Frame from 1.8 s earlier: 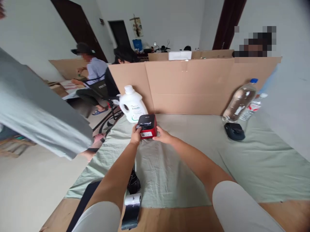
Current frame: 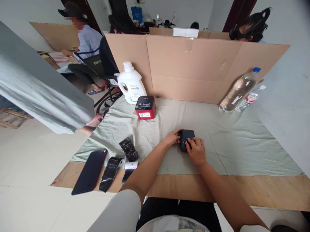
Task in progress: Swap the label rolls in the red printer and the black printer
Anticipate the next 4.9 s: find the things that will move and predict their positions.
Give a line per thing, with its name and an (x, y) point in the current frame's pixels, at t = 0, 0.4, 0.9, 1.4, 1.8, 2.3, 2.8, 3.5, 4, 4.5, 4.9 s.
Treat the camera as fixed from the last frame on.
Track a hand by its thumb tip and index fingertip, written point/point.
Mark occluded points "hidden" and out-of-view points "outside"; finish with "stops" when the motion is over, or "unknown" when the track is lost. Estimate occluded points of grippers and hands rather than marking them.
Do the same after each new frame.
small black label printer: (187, 140) (187, 140) (188, 141) (189, 141) (190, 139) (194, 137) (194, 137) (190, 139) (191, 139) (194, 138) (193, 137)
white label roll with dark strip: (130, 170) (130, 170) (130, 170) (130, 170) (130, 170) (130, 170) (130, 170) (130, 170) (133, 175) (191, 144) (194, 135)
left hand: (181, 138)/(181, 129) (180, 138)/(182, 130) (180, 138)/(182, 130) (181, 139)/(183, 130) (181, 135)/(184, 131) (188, 136)/(189, 135) (189, 138)/(190, 135) (149, 161)/(153, 156) (128, 171)/(133, 167) (185, 143)/(187, 140) (189, 135)/(190, 133)
right hand: (188, 143)/(187, 140) (187, 143)/(188, 141) (188, 143)/(191, 135) (185, 145)/(190, 137) (184, 146)/(194, 133) (188, 144)/(198, 133) (185, 148)/(197, 133) (183, 149)/(195, 133) (184, 148)/(195, 134) (187, 147)/(195, 134) (195, 144)/(191, 141)

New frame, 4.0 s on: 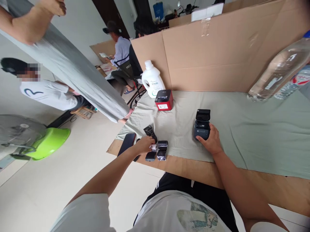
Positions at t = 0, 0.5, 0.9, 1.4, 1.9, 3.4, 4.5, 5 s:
small black label printer: (202, 126) (203, 126) (203, 125) (203, 126) (203, 126) (198, 128) (260, 109) (260, 109)
white label roll with dark strip: (152, 151) (200, 129) (207, 123) (205, 124) (203, 125) hidden hidden hidden
left hand: (149, 149)/(152, 147) (196, 130)/(199, 128) (203, 124)/(205, 122) (201, 125)/(203, 123) (201, 112)/(202, 111) (189, 125)/(191, 121) (201, 141)/(201, 132) (153, 97)/(155, 98)
right hand: (196, 136)/(209, 123) (199, 135)/(208, 122) (209, 133)/(204, 129) (208, 132)/(204, 129) (203, 133)/(204, 131) (193, 135)/(204, 122) (206, 114)/(209, 107) (164, 104)/(168, 98)

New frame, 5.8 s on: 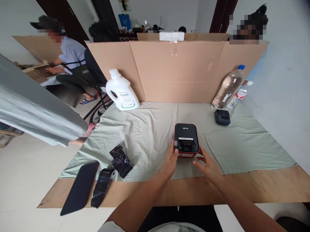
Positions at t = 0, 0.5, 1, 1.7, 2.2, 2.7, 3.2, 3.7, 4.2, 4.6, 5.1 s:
black marbled label roll: (118, 153) (118, 153) (118, 153) (118, 153) (118, 153) (118, 153) (118, 153) (118, 152) (113, 138) (180, 155) (182, 144)
wide black label roll: hidden hidden hidden (187, 139) (188, 140) (188, 140) (135, 154) (132, 158) stops
left hand: (177, 148)/(174, 140) (176, 139)/(180, 134) (176, 142)/(182, 135) (180, 124)/(178, 118) (188, 133)/(189, 134) (189, 139)/(189, 134) (137, 151)/(140, 147) (120, 150)/(121, 143) (116, 139)/(117, 131) (182, 152)/(187, 145) (187, 141)/(188, 136)
right hand: (194, 160)/(197, 143) (188, 151)/(186, 145) (186, 153)/(185, 148) (197, 152)/(197, 139) (197, 151)/(197, 140) (195, 155)/(197, 140) (193, 152)/(196, 140) (193, 152)/(196, 140) (193, 151)/(195, 140) (187, 152)/(196, 141) (187, 152)/(187, 148)

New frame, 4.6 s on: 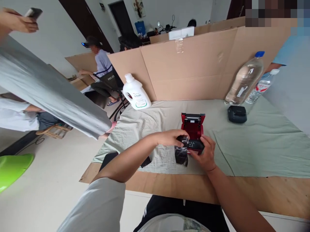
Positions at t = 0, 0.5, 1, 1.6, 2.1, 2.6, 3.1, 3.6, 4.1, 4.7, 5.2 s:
red and black label printer: (193, 135) (193, 133) (192, 134) (192, 135) (192, 135) (193, 136) (156, 114) (148, 111) stops
small black label printer: (237, 114) (237, 114) (237, 114) (237, 114) (237, 114) (237, 114) (237, 114) (237, 114) (234, 112) (192, 134) (189, 138)
black marbled label roll: (182, 150) (188, 140) (192, 135) hidden hidden hidden hidden hidden hidden hidden hidden
left hand: (184, 147)/(190, 141) (194, 138)/(195, 133) (184, 121)/(188, 120) (182, 141)/(185, 132) (183, 145)/(183, 133) (183, 140)/(180, 131) (151, 116)/(151, 112) (140, 110)/(138, 109) (185, 138)/(184, 130) (184, 142)/(188, 135) (181, 137)/(182, 131)
right hand: (191, 148)/(200, 138) (192, 148)/(191, 144) (192, 148)/(191, 144) (190, 148)/(198, 138) (189, 148)/(200, 134) (188, 148)/(204, 135) (155, 123)/(159, 112) unknown

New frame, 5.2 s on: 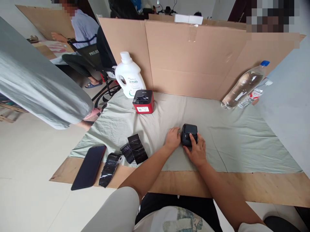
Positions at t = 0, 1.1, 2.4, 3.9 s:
left hand: (181, 133)/(183, 128) (183, 131)/(185, 124) (193, 132)/(192, 130) (141, 167)/(145, 163)
right hand: (186, 145)/(190, 134) (183, 144)/(190, 134) (185, 145)/(198, 128) (185, 145)/(197, 128)

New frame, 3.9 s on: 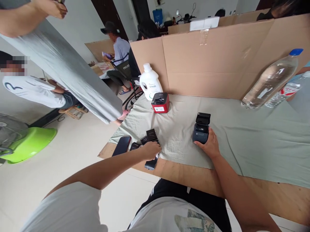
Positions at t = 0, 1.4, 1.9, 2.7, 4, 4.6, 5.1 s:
small black label printer: (201, 130) (201, 130) (204, 129) (203, 129) (203, 132) (200, 132) (244, 114)
purple-black patterned label roll: (144, 140) (148, 137) (205, 133) (204, 130) hidden hidden hidden
left hand: (155, 156)/(158, 153) (152, 142)/(154, 134) (205, 130)/(199, 130) (201, 128)/(202, 125) (199, 134)/(202, 128) (188, 129)/(190, 123) (195, 132)/(196, 131)
right hand: (195, 141)/(209, 127) (195, 141)/(209, 127) (205, 138)/(209, 130) (209, 137)/(206, 134) (200, 139)/(206, 128) (192, 136)/(204, 126) (236, 118)/(248, 111)

